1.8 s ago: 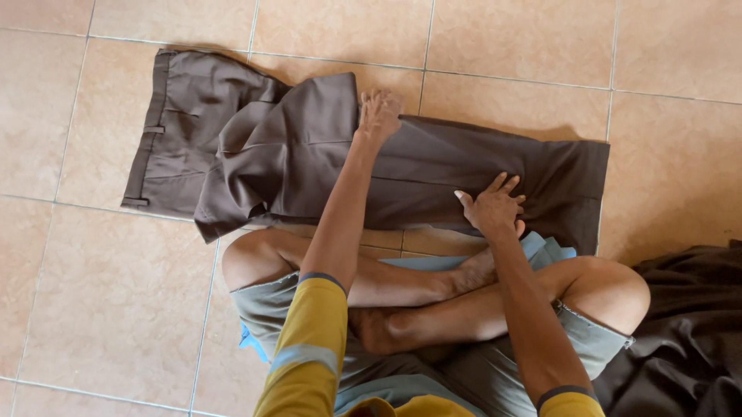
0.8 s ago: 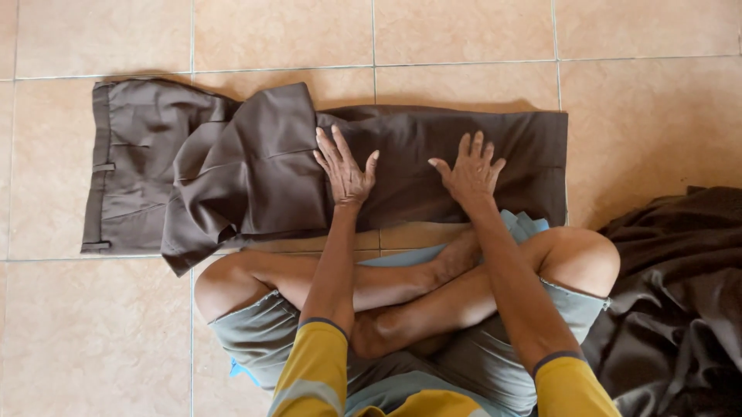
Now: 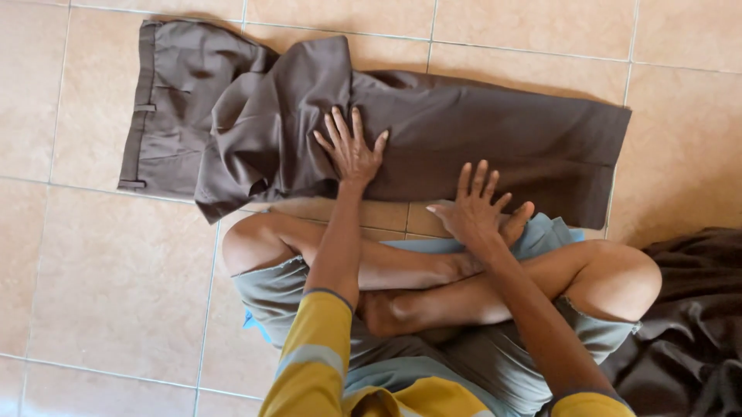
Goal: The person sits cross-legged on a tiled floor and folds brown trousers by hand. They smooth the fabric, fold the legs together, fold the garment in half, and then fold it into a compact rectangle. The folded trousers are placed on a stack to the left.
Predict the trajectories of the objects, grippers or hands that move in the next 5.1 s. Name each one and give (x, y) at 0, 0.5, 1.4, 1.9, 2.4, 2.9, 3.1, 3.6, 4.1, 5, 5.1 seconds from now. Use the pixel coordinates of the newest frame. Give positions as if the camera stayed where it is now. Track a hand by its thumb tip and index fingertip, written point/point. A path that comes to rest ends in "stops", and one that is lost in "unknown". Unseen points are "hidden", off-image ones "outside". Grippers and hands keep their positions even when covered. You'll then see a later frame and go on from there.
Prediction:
brown trousers: (365, 122) (357, 121) (349, 128) (341, 132) (348, 131) (351, 129) (354, 132) (359, 131) (355, 128) (365, 130) (363, 131)
left hand: (386, 136)/(354, 111) (381, 140)/(348, 111) (398, 191)/(367, 139) (270, 144)/(252, 155) (300, 138)/(299, 128) (438, 209)/(427, 206) (433, 198)/(415, 189) (434, 215)/(436, 184) (423, 209)/(427, 189) (404, 198)/(418, 199) (399, 204)/(409, 206)
right hand: (434, 210)/(467, 166) (509, 179)/(524, 174) (533, 188)/(557, 154) (511, 176)/(549, 157) (510, 177)/(551, 159) (532, 161)/(545, 166) (511, 152)/(521, 167) (533, 162)/(549, 165) (547, 172)/(564, 164) (566, 163)/(590, 169) (560, 168)/(590, 176)

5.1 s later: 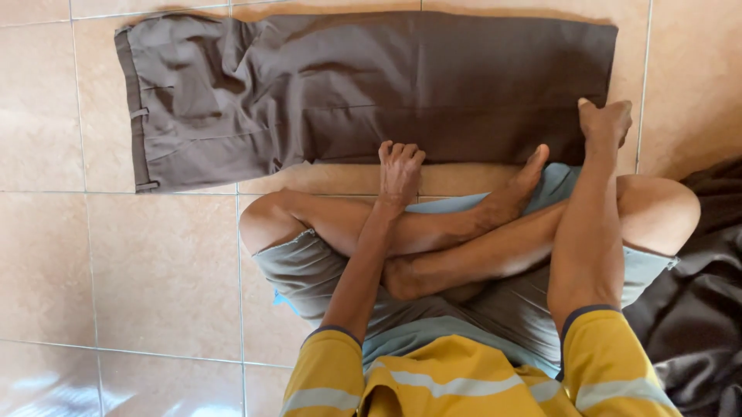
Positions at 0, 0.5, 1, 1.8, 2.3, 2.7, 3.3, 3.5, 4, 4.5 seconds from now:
brown trousers: (359, 93) (375, 93) (366, 98) (302, 104) (364, 95) (364, 97) (354, 103) (359, 102) (357, 94) (363, 92)
left hand: (406, 164)/(417, 164) (441, 168)/(444, 171) (448, 170)/(449, 173) (461, 175)/(462, 177) (416, 126)/(389, 131) (421, 138)/(391, 133) (359, 125)/(344, 122) (364, 130)/(355, 124) (359, 126)/(356, 104) (368, 122)/(355, 109)
right hand: (583, 100)/(618, 104) (642, 40)/(657, 42) (644, 43)/(655, 52) (456, 112)/(472, 107) (552, 94)/(559, 104) (540, 98)/(555, 116) (514, 108)/(529, 108) (512, 123)/(529, 118) (483, 160)/(482, 123) (522, 107)/(544, 100)

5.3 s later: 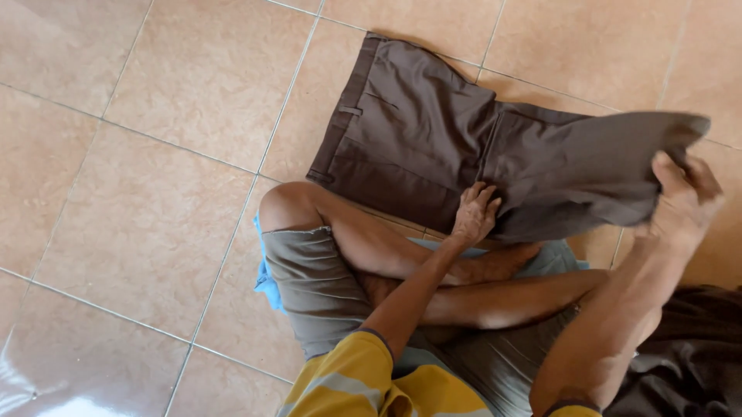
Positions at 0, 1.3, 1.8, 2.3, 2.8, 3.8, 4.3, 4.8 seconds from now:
brown trousers: (487, 156) (421, 135) (426, 136) (442, 138) (437, 126) stops
left hand: (496, 200)/(493, 187) (349, 143)/(334, 141) (339, 165)/(321, 151) (414, 157)/(391, 133) (389, 163)/(392, 120) (424, 174)/(388, 139) stops
right hand: (656, 158)/(662, 158) (478, 189)/(484, 198) (470, 187)/(490, 187) (490, 178)/(501, 189) (429, 214)/(437, 204) (480, 201)/(488, 195) (474, 195)/(477, 190) (491, 197)/(499, 180)

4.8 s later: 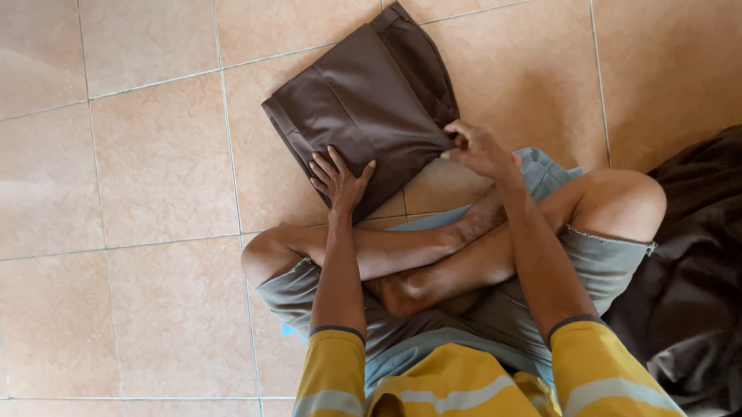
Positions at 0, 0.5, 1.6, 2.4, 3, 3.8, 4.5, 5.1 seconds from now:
brown trousers: (365, 110) (366, 110) (373, 105) (388, 110) (398, 99) (391, 100) (396, 105) (392, 107)
right hand: (445, 155)/(447, 133) (453, 129)/(464, 121) (426, 140)/(449, 135) (434, 107)/(459, 76) (506, 68)/(504, 69) (477, 75)/(504, 47) (432, 144)/(439, 116) (437, 134)/(433, 118)

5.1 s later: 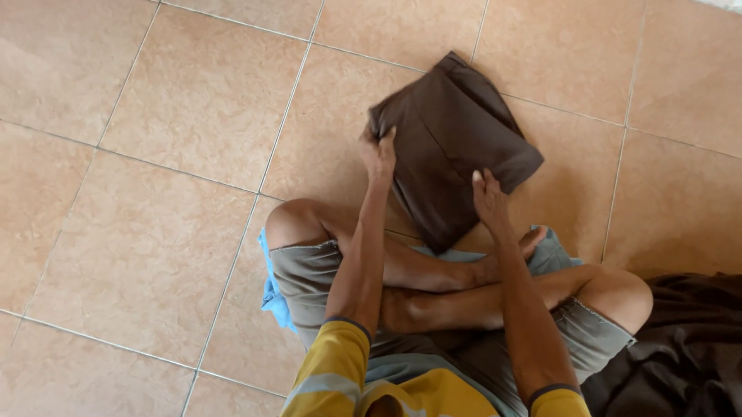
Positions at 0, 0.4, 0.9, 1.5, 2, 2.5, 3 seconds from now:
brown trousers: (454, 145) (452, 82) (432, 147) (436, 149) (466, 143) (481, 148) (486, 142)
left hand: (391, 126)/(382, 116) (519, 152)/(518, 98) (444, 210)/(447, 196) (370, 181)/(357, 178) (415, 193)/(409, 197) (390, 179)/(385, 180) (388, 171)/(391, 171)
right hand: (478, 184)/(479, 169) (558, 129)/(499, 140) (470, 199)/(491, 202) (493, 194)/(506, 186) (463, 215)/(488, 189) (504, 218)/(520, 219) (535, 202)/(541, 205)

